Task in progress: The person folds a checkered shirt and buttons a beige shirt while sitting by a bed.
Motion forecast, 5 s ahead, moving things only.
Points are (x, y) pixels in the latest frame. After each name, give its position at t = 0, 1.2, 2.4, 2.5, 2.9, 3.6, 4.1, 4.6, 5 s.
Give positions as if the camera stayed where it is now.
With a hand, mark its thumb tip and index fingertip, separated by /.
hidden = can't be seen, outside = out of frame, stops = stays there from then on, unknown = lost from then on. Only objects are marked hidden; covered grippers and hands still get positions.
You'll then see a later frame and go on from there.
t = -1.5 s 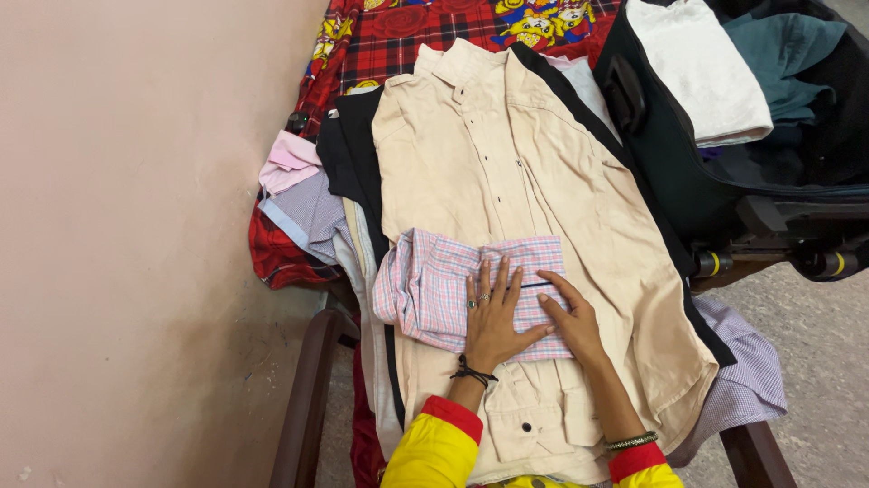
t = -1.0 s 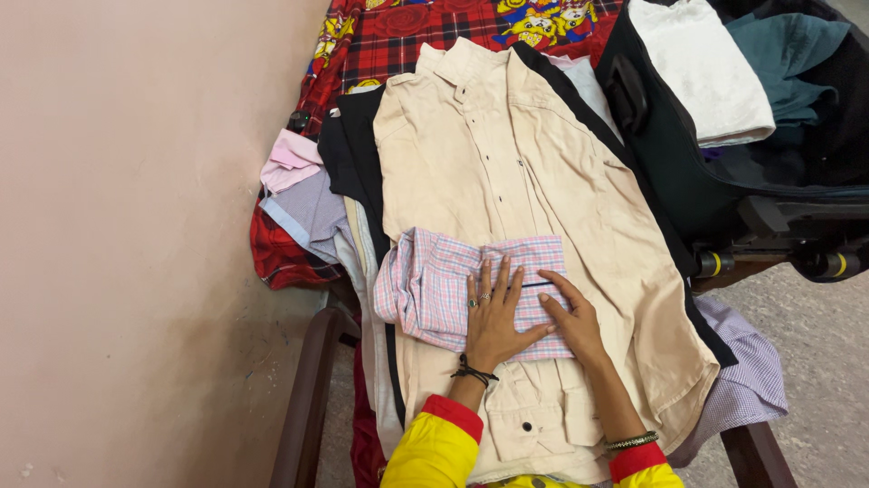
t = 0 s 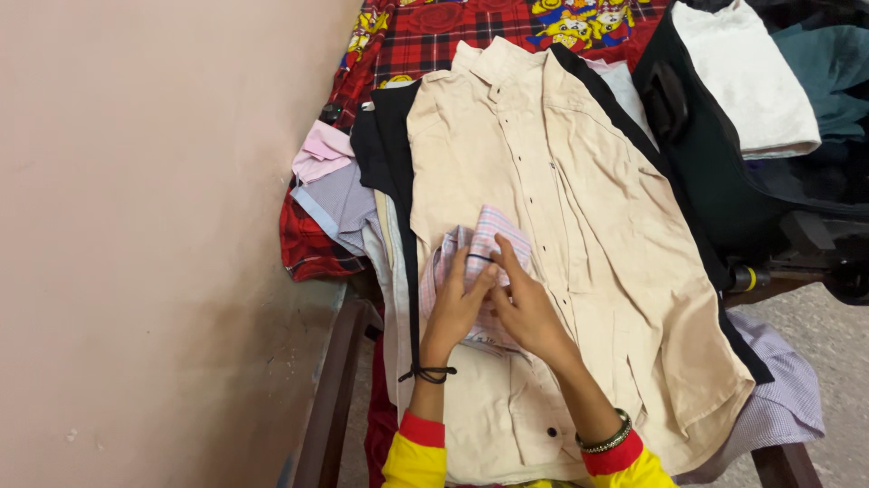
pink checkered shirt: (478, 278) (474, 294) (473, 294) (474, 294) (472, 294) (474, 294) (474, 293) (474, 296) (481, 286)
left hand: (491, 268)/(470, 246) (496, 298)/(466, 257) (482, 290)/(460, 259) (481, 288)/(460, 258) (491, 287)/(459, 259) (488, 289)/(458, 259) (477, 295)/(466, 279) (469, 296)/(453, 279) (413, 305)/(455, 271)
right hand: (494, 287)/(500, 235) (452, 268)/(457, 234) (494, 304)/(492, 273) (495, 312)/(495, 279) (492, 307)/(493, 275) (485, 291)/(501, 255) (498, 309)/(521, 276) (493, 306)/(511, 266) (503, 346)/(482, 307)

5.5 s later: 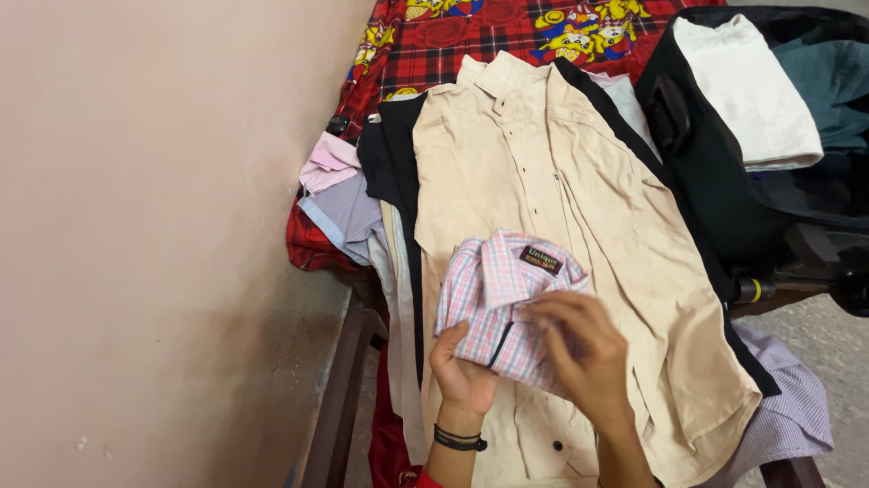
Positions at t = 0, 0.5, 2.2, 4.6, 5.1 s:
pink checkered shirt: (513, 309) (537, 317) outside (838, 224) (843, 231)
left hand: (462, 326)/(471, 298) (465, 330)/(487, 296) (574, 350)/(553, 312) unknown
right hand: (542, 325)/(537, 306) (603, 317)/(584, 299) outside (777, 241)/(777, 197) (779, 247)/(779, 203)

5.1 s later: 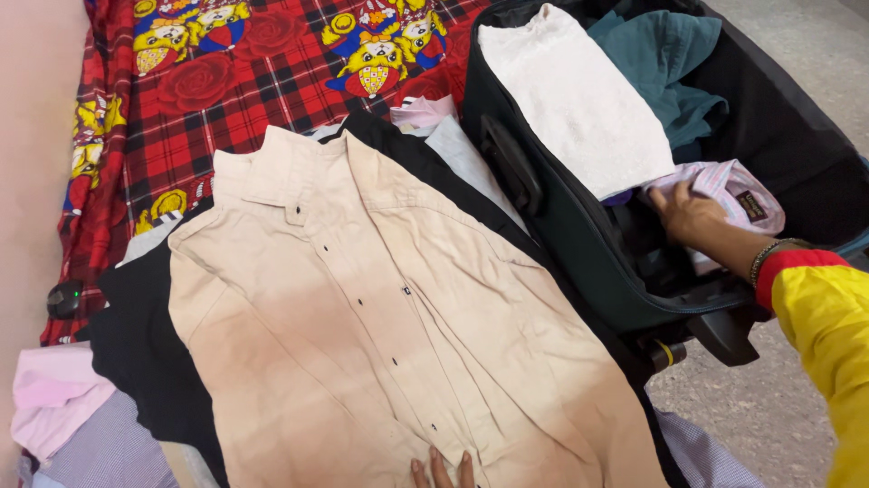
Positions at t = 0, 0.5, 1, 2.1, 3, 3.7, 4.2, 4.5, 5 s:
pink checkered shirt: (717, 210) (717, 214) (717, 212) (709, 224) (709, 250) stops
beige button-up shirt: (405, 362) (405, 362) (405, 362) (405, 362) (405, 362) (405, 362) (440, 377) (441, 372) (431, 388)
left hand: (473, 456)/(462, 451) (471, 450)/(465, 446) (470, 448)/(465, 444) (498, 487)/(466, 450) outside/(475, 465) (429, 448)/(399, 414) (397, 449)/(385, 428) (376, 447)/(368, 431) outside
right hand: (665, 236)/(652, 188) (666, 226)/(661, 186) (692, 256)/(658, 191) (672, 187)/(685, 172) (700, 210)/(691, 210) (468, 373)/(451, 335) (486, 351)/(466, 332) (488, 343)/(471, 331) (566, 280)/(547, 271)

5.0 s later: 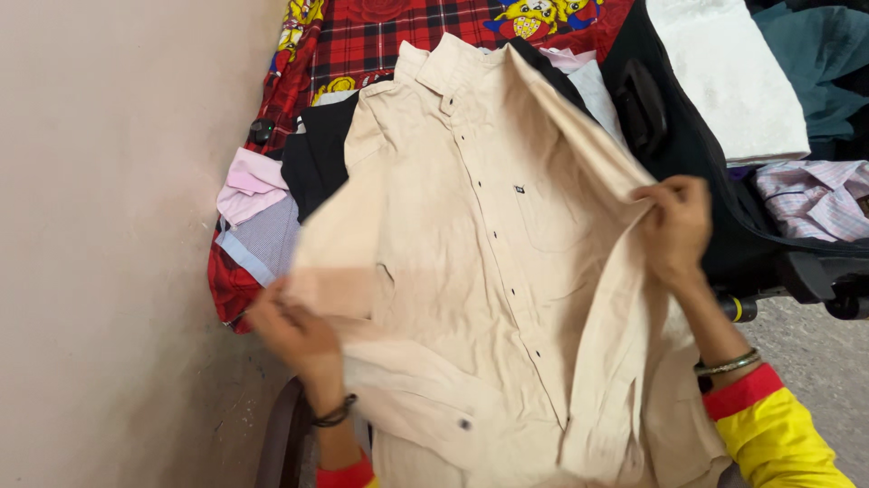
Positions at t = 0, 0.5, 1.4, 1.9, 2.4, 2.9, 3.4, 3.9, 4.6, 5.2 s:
beige button-up shirt: (505, 274) (504, 278) (503, 276) (502, 277) (501, 272) (507, 289) (501, 288) (504, 342) (501, 325) (496, 308)
left hand: (288, 305)/(280, 281) (414, 287)/(371, 272) (415, 295)/(392, 292) (408, 297)/(389, 295) (383, 276)/(371, 273) (401, 311)/(396, 312) (399, 312)/(391, 313) (358, 373)/(335, 364) (440, 213)/(440, 187) (464, 170)/(449, 172)
right hand: (659, 208)/(642, 195) (522, 296)/(530, 255) (599, 252)/(622, 213) (625, 229)/(651, 200) (672, 187)/(654, 184) (610, 243)/(638, 192) (616, 222)/(619, 202) (687, 268)/(694, 255) (476, 199)/(481, 184) (491, 160)/(487, 168)

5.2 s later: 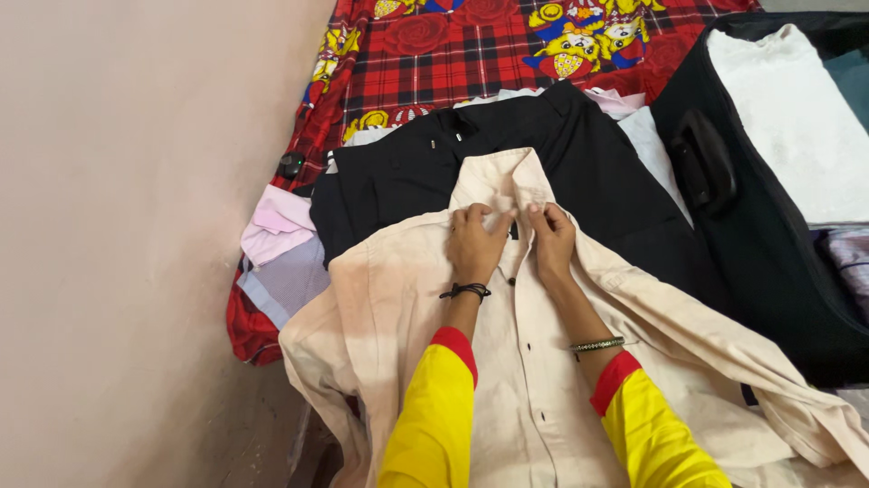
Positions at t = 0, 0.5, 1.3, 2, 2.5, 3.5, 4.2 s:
beige button-up shirt: (530, 363) (529, 369) (528, 403) (535, 355) stops
left hand: (503, 216)/(487, 216) (399, 215)/(404, 215) (429, 258)/(413, 242) (481, 223)/(478, 208) (501, 211)/(495, 207) (499, 221)/(505, 219) (505, 227)/(502, 220)
right hand: (533, 206)/(528, 213) (620, 207)/(597, 204) (601, 264)/(608, 244) (536, 217)/(549, 198) (519, 212)/(521, 199) (510, 231)/(513, 214) (511, 227)/(511, 214)

